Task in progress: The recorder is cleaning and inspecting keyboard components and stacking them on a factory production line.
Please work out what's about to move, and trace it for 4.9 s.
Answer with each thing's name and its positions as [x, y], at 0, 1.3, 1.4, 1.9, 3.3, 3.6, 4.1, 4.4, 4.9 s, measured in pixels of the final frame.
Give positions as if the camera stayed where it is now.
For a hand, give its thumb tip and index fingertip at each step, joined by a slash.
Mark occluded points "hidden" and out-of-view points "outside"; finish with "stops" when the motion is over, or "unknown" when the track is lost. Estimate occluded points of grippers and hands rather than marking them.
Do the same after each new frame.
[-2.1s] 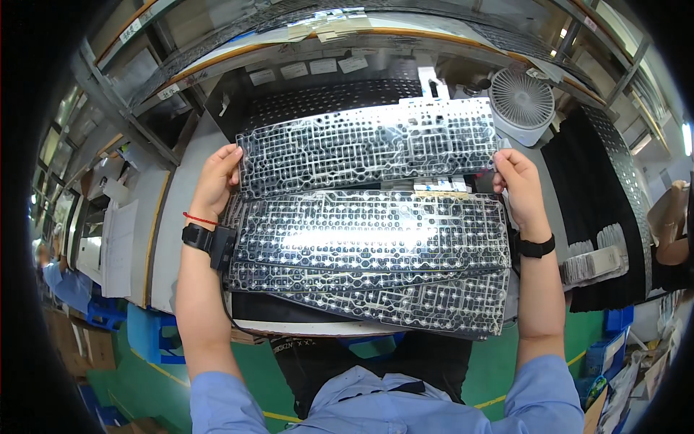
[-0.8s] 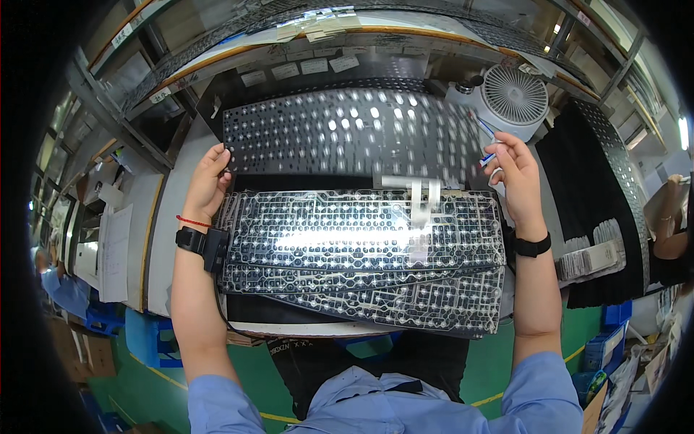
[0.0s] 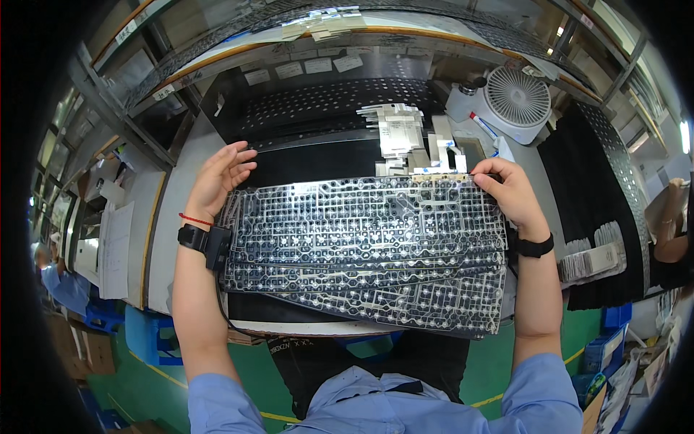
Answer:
keyboard membrane sheet: [363, 217] [365, 164] [364, 162] [356, 139] [342, 96] stops
keyboard membrane sheet: hidden [363, 230] [363, 230] [363, 230] [381, 216] [392, 216] [391, 216] [386, 213] [375, 210]
left hand: [232, 147]/[246, 144] [223, 142]/[236, 143] [225, 143]/[238, 143] [229, 147]/[236, 143] [350, 146]/[346, 148] [389, 154]/[373, 159] [364, 150]/[357, 157] [303, 136]/[301, 142] [307, 133]/[311, 126]
right hand: [475, 178]/[473, 177] [501, 150]/[495, 150] [500, 151]/[495, 150] [492, 155]/[488, 148] [464, 188]/[463, 182] [457, 185]/[455, 178] [457, 184]/[455, 177] [463, 180]/[462, 174] [467, 178]/[465, 172]

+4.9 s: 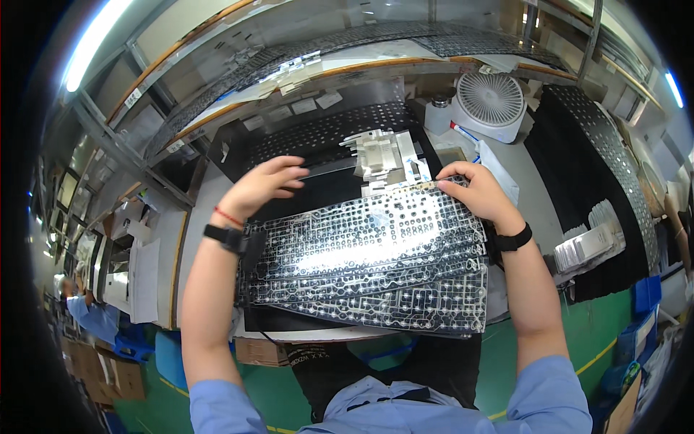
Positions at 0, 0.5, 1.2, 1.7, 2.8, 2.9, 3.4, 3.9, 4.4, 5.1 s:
keyboard membrane sheet: [363, 228] [369, 221] [354, 200] [349, 167] [317, 136] stops
keyboard membrane sheet: hidden hidden [345, 246] [345, 246] [348, 238] [344, 230] [350, 212] [334, 180] [332, 178] [341, 184]
left hand: [295, 169]/[301, 162] [286, 159]/[293, 155] [252, 195]/[256, 199] [236, 187]/[241, 194] [230, 185]/[240, 178] [234, 187]/[246, 181] [254, 202]/[264, 198] [244, 190]/[249, 194] [236, 188]/[243, 193] [245, 192]/[250, 187]
right hand: [441, 186]/[440, 182] [439, 181]/[438, 176] [461, 159]/[456, 154] [470, 155]/[465, 161] [446, 200]/[448, 196] [448, 187]/[450, 184] [454, 170]/[455, 171] [461, 160]/[457, 162] [464, 158]/[460, 163] [459, 166]/[458, 158]

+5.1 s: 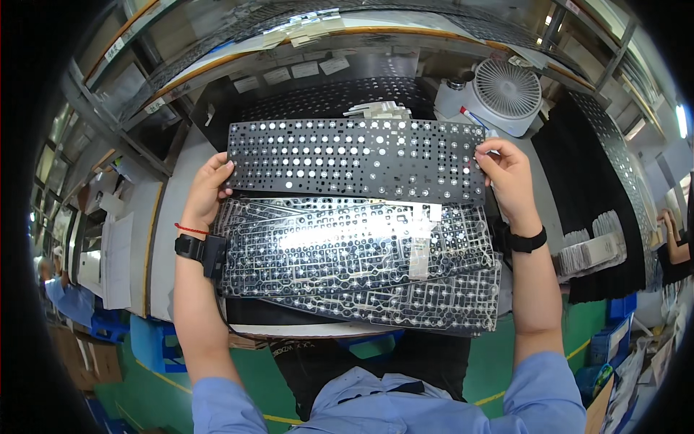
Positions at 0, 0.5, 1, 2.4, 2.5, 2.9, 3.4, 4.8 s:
keyboard membrane sheet: [356, 159] [318, 103] [318, 103] [318, 103] [318, 103] [318, 103] [318, 103] hidden
keyboard membrane sheet: [358, 247] [357, 245] [368, 210] [347, 156] [347, 156] [352, 142] [355, 159] [320, 108]
left hand: [229, 162]/[235, 156] [208, 152]/[217, 143] [227, 161]/[243, 162] [224, 157]/[228, 161] [223, 156]/[227, 161] [208, 154]/[217, 160] [228, 161]/[235, 161] [219, 155]/[232, 150]
right hand: [478, 154]/[477, 145] [458, 191]/[459, 184] [478, 155]/[473, 152] [480, 149]/[472, 152] [478, 152]/[471, 157] [489, 144]/[480, 150] [481, 150]/[482, 128] [454, 191]/[451, 179]

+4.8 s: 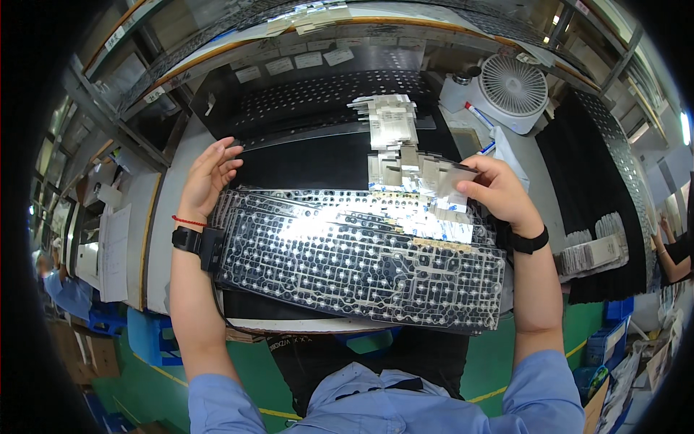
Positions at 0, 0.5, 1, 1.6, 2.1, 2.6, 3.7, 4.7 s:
keyboard membrane sheet: [361, 266] [367, 223] [353, 208] [356, 174] [357, 163] [353, 145] [330, 97] [330, 97]
keyboard membrane sheet: hidden hidden hidden [351, 222] [351, 222] [351, 222] [387, 232] [397, 234]
left hand: [219, 145]/[233, 140] [248, 178]/[257, 158] [234, 158]/[241, 153] [228, 150]/[238, 152] [227, 151]/[234, 147] [220, 146]/[228, 143] [242, 178]/[256, 144] [384, 387]/[369, 373]
right hand: [459, 187]/[456, 174] [482, 152]/[478, 145] [469, 213]/[460, 152] [476, 161]/[471, 161] [486, 145]/[480, 144] [482, 146]/[475, 149] [458, 195]/[447, 173] [460, 174]/[453, 157]

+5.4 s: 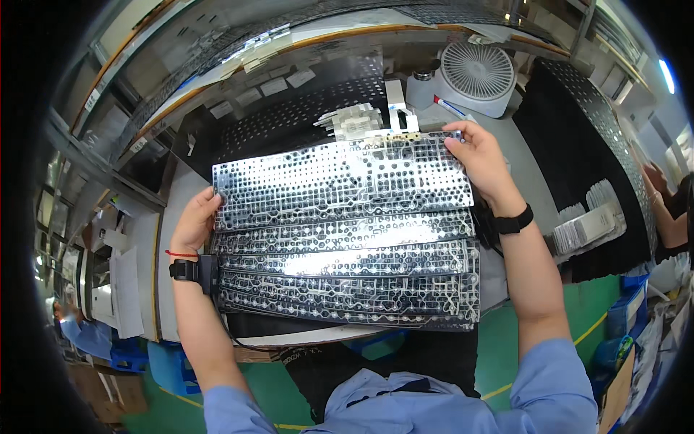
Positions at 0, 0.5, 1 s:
keyboard membrane sheet: [345, 179] [314, 166] [308, 173]
right hand: [445, 140]/[442, 129] [455, 134]/[448, 138] [459, 136]/[456, 130]

